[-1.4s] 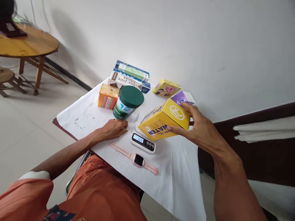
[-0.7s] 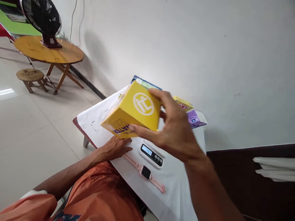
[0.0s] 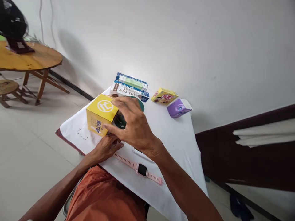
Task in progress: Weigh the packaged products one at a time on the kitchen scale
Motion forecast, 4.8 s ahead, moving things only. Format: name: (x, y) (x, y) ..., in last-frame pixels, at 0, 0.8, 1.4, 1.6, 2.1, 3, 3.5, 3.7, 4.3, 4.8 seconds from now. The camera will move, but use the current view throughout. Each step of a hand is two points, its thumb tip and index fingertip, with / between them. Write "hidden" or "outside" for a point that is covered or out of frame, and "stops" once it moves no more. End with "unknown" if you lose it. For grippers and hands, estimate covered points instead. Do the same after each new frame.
yellow cartoon snack box: (165, 97) (164, 94) (171, 109) (164, 127) (162, 131) (133, 82) stops
purple tissue pack: (179, 108) (179, 108) (179, 108) (179, 108) (179, 108) (179, 108) (179, 108) (179, 108) (179, 112) (180, 116)
left hand: (122, 144)/(122, 143) (123, 144)/(126, 142) (123, 144)/(124, 142) (123, 144)/(124, 142) (122, 145)/(124, 143) (122, 146)/(124, 144) (122, 145)/(124, 143) (123, 145)/(124, 144) (138, 142)/(137, 129) (144, 137)/(140, 126)
right hand: (108, 121)/(110, 101) (165, 97)/(166, 90) (173, 109)/(174, 102) (166, 128)/(164, 117) (168, 135)/(168, 124) (140, 87)/(139, 81) (155, 89)/(159, 82) (176, 95)/(190, 90) unknown

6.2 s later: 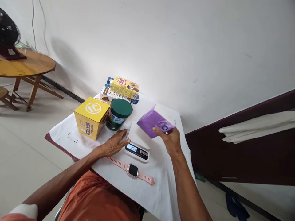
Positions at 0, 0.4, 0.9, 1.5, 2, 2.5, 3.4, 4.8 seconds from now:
purple tissue pack: (155, 123) (120, 77) (109, 78) (115, 84) (119, 82) (137, 63) (126, 72) (129, 74)
green canister: (119, 114) (119, 114) (119, 114) (119, 114) (119, 114) (119, 114) (119, 114) (152, 123)
left hand: (130, 140)/(128, 131) (129, 142)/(129, 132) (129, 145)/(129, 135) (129, 146)/(130, 135) (129, 146)/(130, 134) stops
right hand: (152, 128)/(160, 123) (131, 89)/(139, 84) (123, 88)/(129, 82) (122, 91)/(130, 85) (125, 85)/(131, 85) (141, 64)/(148, 63) (127, 71)/(131, 67) (148, 122)/(164, 107)

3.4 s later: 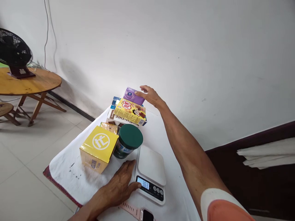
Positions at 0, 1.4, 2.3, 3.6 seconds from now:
green canister: (128, 141) (170, 162) (169, 168) (180, 161)
left hand: (138, 184)/(136, 162) (137, 184)/(140, 164) (137, 177)/(138, 162) (142, 165)/(139, 154)
right hand: (134, 94)/(138, 89) (165, 163)/(181, 141) (191, 177)/(201, 150) (180, 162)/(192, 146)

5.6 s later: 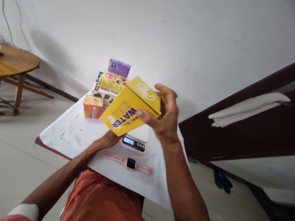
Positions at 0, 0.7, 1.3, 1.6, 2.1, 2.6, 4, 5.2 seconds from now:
yellow WATER box: (131, 106) (148, 120) (145, 118) (163, 113) (154, 94) stops
small orange box: (93, 107) (93, 107) (93, 107) (93, 107) (93, 107) (93, 107) (91, 109) (145, 122)
left hand: (127, 134)/(128, 132) (124, 132)/(125, 124) (125, 133)/(124, 124) (125, 132)/(124, 124) (125, 133)/(125, 124) (126, 135)/(126, 126) unknown
right hand: (136, 115)/(154, 85) (149, 125)/(164, 105) (141, 129)/(153, 117) (161, 120)/(169, 113) (148, 94)/(160, 97) (147, 91)/(159, 96) (88, 116)/(93, 103) (149, 117)/(155, 107)

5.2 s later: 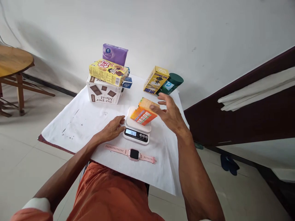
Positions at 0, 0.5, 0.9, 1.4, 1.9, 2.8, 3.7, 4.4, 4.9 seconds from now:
yellow cartoon snack box: (109, 72) (109, 72) (109, 72) (109, 72) (109, 72) (107, 71) (143, 116) (143, 114) (141, 114)
small orange box: (145, 112) (144, 111) (175, 103) (181, 94) (180, 93) stops
left hand: (124, 127)/(126, 117) (124, 125)/(125, 117) (126, 125)/(126, 116) (124, 122)/(126, 115) (125, 122)/(128, 115) (125, 112)/(126, 111) (124, 111)/(125, 110) (126, 111)/(126, 110) (130, 109)/(129, 110)
right hand: (149, 105)/(156, 94) (141, 118)/(146, 108) (170, 104)/(177, 105) (175, 93)/(184, 95) unknown

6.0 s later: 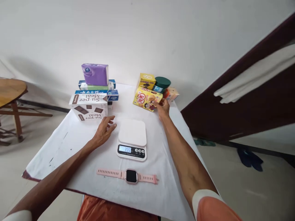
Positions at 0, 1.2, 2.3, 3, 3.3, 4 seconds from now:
white Su-per Meal box: (89, 106) (88, 110) (140, 128) (180, 114) (178, 108) (176, 104)
right hand: (152, 100)/(158, 99) (93, 115)/(97, 101) (158, 142)/(161, 110) (180, 126)/(187, 116) (179, 117)/(186, 109) (172, 116)/(181, 116)

